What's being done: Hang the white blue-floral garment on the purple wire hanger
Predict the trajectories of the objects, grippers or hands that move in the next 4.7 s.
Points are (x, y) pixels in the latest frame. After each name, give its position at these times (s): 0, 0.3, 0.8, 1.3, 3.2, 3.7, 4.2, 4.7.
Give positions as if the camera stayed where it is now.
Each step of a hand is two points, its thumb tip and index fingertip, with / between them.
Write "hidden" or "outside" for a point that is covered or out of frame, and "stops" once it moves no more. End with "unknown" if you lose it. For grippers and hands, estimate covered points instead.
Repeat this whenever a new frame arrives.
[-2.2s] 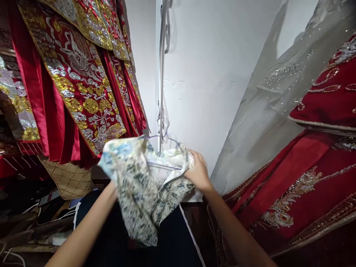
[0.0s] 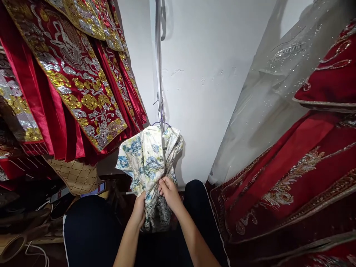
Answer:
white blue-floral garment: (153, 169) (157, 172) (161, 167) (161, 163) (174, 195) (172, 199) (156, 189) (163, 176)
left hand: (149, 189)/(153, 185) (147, 193)/(146, 188) (166, 191)/(167, 189) (172, 194)/(172, 199) (178, 183)/(184, 182) (159, 189)/(150, 196) (141, 185)/(131, 192) (139, 151)/(135, 150)
right hand: (159, 179)/(159, 187) (168, 181)/(170, 190) (167, 191)/(166, 198) (169, 132)/(167, 137) unknown

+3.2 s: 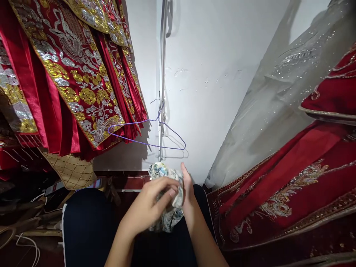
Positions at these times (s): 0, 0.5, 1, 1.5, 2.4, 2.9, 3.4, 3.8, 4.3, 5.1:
white blue-floral garment: (168, 199) (166, 202) (151, 190) (159, 177) (168, 164) (162, 169) (169, 169) (140, 214) (157, 163) (158, 155)
purple wire hanger: (153, 132) (153, 132) (153, 132) (153, 132) (168, 122) (165, 126) (183, 123) (145, 162) (151, 118) (157, 122)
left hand: (172, 187)/(179, 186) (154, 190)/(145, 197) (136, 185)/(126, 191) (136, 150)/(132, 149) (131, 129)/(130, 126) (129, 137)/(132, 134) (149, 142)/(153, 136) (142, 174)/(144, 180) (135, 144)/(137, 135) (157, 160)/(157, 166)

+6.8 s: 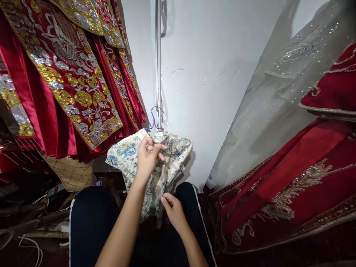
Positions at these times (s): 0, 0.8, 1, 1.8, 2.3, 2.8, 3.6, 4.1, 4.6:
white blue-floral garment: (157, 169) (151, 166) (149, 166) (163, 174) (163, 171) (159, 192) (147, 203) (164, 205) (162, 200)
left hand: (163, 144)/(152, 145) (148, 149)/(138, 153) (148, 149)/(139, 151) (143, 152)/(135, 146) (141, 139)/(136, 133) (145, 152)/(143, 154) (129, 178)/(132, 175) (187, 236)/(189, 201) (152, 187)/(153, 197)
right hand: (163, 197)/(163, 202) (151, 145)/(149, 148) (153, 148)/(150, 150) (212, 148)/(212, 149) (196, 174)/(198, 174) (174, 173)/(175, 182) (167, 184)/(165, 186) unknown

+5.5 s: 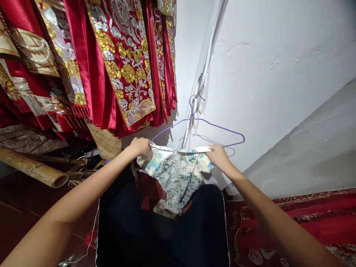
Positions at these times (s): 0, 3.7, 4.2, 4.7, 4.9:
white blue-floral garment: (175, 177) (149, 185) (185, 155) (177, 159) (177, 161)
purple wire hanger: (195, 132) (194, 143) (195, 119) (206, 121) (206, 121)
left hand: (149, 148)/(151, 148) (205, 142)/(205, 137) (173, 151)/(173, 148) (176, 174)/(176, 170) (181, 179)/(184, 179)
right hand: (207, 152)/(207, 155) (195, 167)/(199, 147) (208, 144)/(216, 121) (194, 180)/(187, 178) (184, 181)/(182, 192)

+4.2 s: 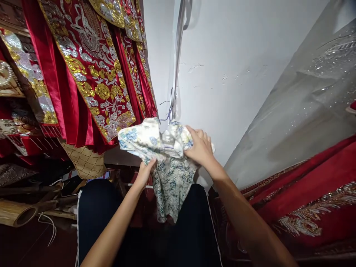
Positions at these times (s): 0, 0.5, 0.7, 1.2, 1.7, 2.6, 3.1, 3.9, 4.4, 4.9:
white blue-floral garment: (167, 162) (160, 167) (160, 169) (159, 171) (164, 169) (169, 166) (166, 167) (157, 167) (175, 169) (185, 178)
left hand: (156, 160)/(156, 156) (161, 182)/(161, 178) (166, 186)/(168, 186) (161, 186)/(163, 186) (165, 203)/(164, 193) (165, 192)/(166, 194) (170, 148)/(172, 148) (121, 143)/(123, 143) (157, 169)/(156, 166) (176, 181)/(177, 182)
right hand: (185, 148)/(188, 127) (178, 184)/(172, 184) (169, 188)/(169, 199) (165, 190)/(167, 201) (159, 198)/(160, 208) (175, 149)/(173, 155) (174, 152)/(173, 158) (160, 185)/(159, 192) (176, 184)/(175, 191) unknown

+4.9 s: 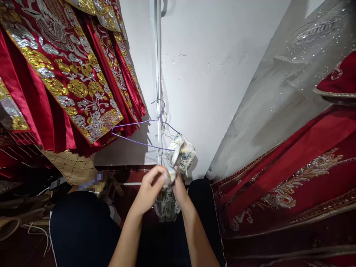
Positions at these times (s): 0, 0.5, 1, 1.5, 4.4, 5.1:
white blue-floral garment: (174, 171) (171, 204) (158, 181) (158, 184) (149, 196) (150, 164)
purple wire hanger: (153, 133) (153, 133) (153, 133) (153, 133) (147, 156) (145, 113)
left hand: (165, 174)/(167, 176) (161, 181)/(160, 191) (149, 175)/(155, 176) (137, 173)/(132, 178) (162, 160)/(164, 161) (123, 140)/(125, 133)

